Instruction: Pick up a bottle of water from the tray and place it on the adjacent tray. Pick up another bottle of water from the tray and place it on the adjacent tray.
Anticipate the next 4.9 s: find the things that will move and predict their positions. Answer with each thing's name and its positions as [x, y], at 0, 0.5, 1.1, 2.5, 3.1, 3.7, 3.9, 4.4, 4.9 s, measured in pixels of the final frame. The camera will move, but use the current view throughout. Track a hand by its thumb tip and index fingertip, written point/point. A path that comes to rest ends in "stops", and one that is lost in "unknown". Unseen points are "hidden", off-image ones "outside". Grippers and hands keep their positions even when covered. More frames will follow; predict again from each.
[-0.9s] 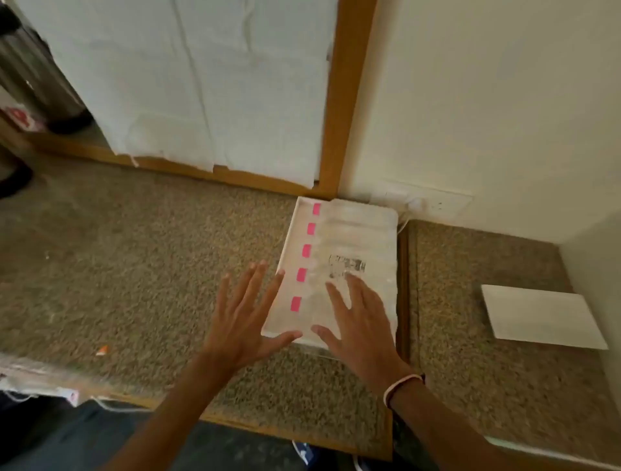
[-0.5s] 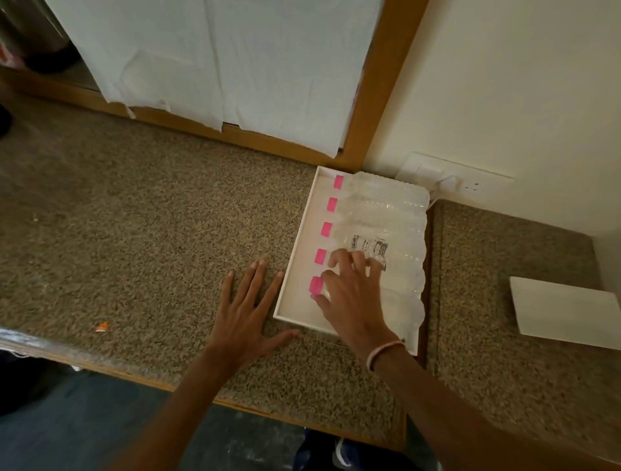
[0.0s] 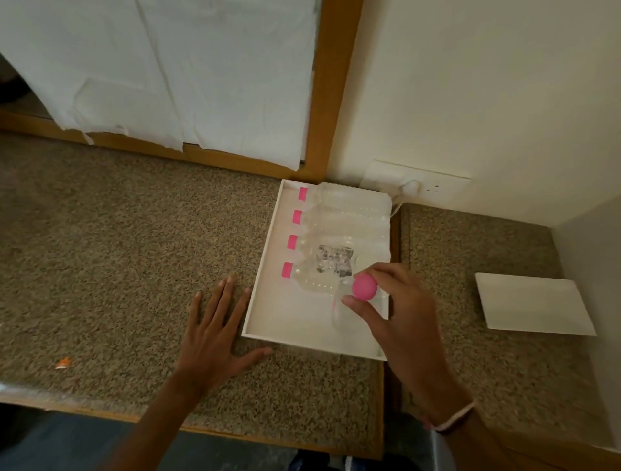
clear water bottle with pink cap: [354, 302] [499, 285] [557, 282] [544, 284] stops
clear water bottle with pink cap: [332, 276] [332, 276] [332, 276] [332, 276] [336, 255] [406, 256] [491, 245] outside [619, 285]
left hand: [270, 352]/[246, 294] [408, 324]/[366, 254] [490, 334]/[456, 281] [305, 326]/[269, 254] [271, 351]/[244, 287] [302, 322]/[262, 249] [383, 307]/[342, 229] [521, 326]/[475, 253] [495, 338]/[453, 282]
right hand: [345, 298]/[357, 276] [513, 274]/[519, 250] [572, 278]/[573, 261] [324, 283]/[326, 249] [328, 255]/[336, 231] [410, 253]/[416, 230] [521, 235]/[529, 207] outside outside

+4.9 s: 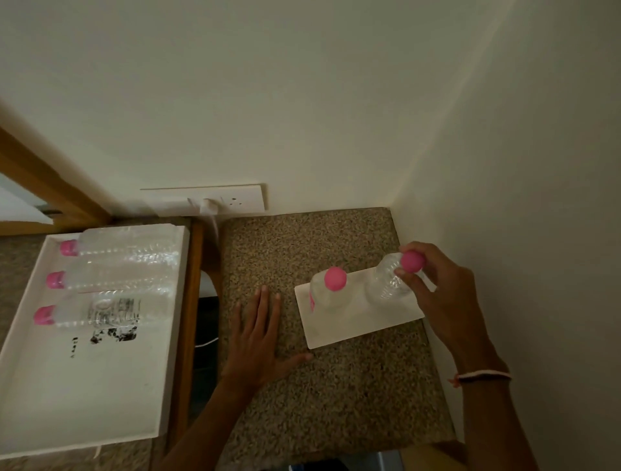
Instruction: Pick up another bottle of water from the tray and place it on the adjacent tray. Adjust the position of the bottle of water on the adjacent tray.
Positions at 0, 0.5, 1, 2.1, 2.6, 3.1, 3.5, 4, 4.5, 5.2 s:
clear water bottle with pink cap: [328, 290] [328, 290] [328, 290] [282, 287] [281, 288] [283, 297] [283, 296] [283, 296] [283, 286] [283, 286]
clear water bottle with pink cap: [391, 277] [392, 277] [393, 275] [356, 285] [355, 287] [357, 288] [362, 292] stops
small white rectangular tray: [361, 305] [361, 305] [359, 305] [318, 309] stops
left hand: [312, 356]/[276, 300] [312, 356]/[277, 299] [303, 327]/[298, 307] [260, 332]/[257, 303] [267, 331]/[258, 294] [298, 326]/[271, 298] [295, 327]/[270, 297] [300, 330]/[271, 293] [271, 322]/[269, 292] [257, 333]/[267, 302]
right hand: [396, 271]/[400, 250] [391, 287]/[408, 246] [406, 315]/[406, 285] [377, 325]/[373, 297] [343, 334]/[362, 298] [323, 314]/[363, 284] [332, 317]/[369, 287] [326, 318]/[367, 287] [375, 320]/[382, 290] [374, 307]/[370, 296]

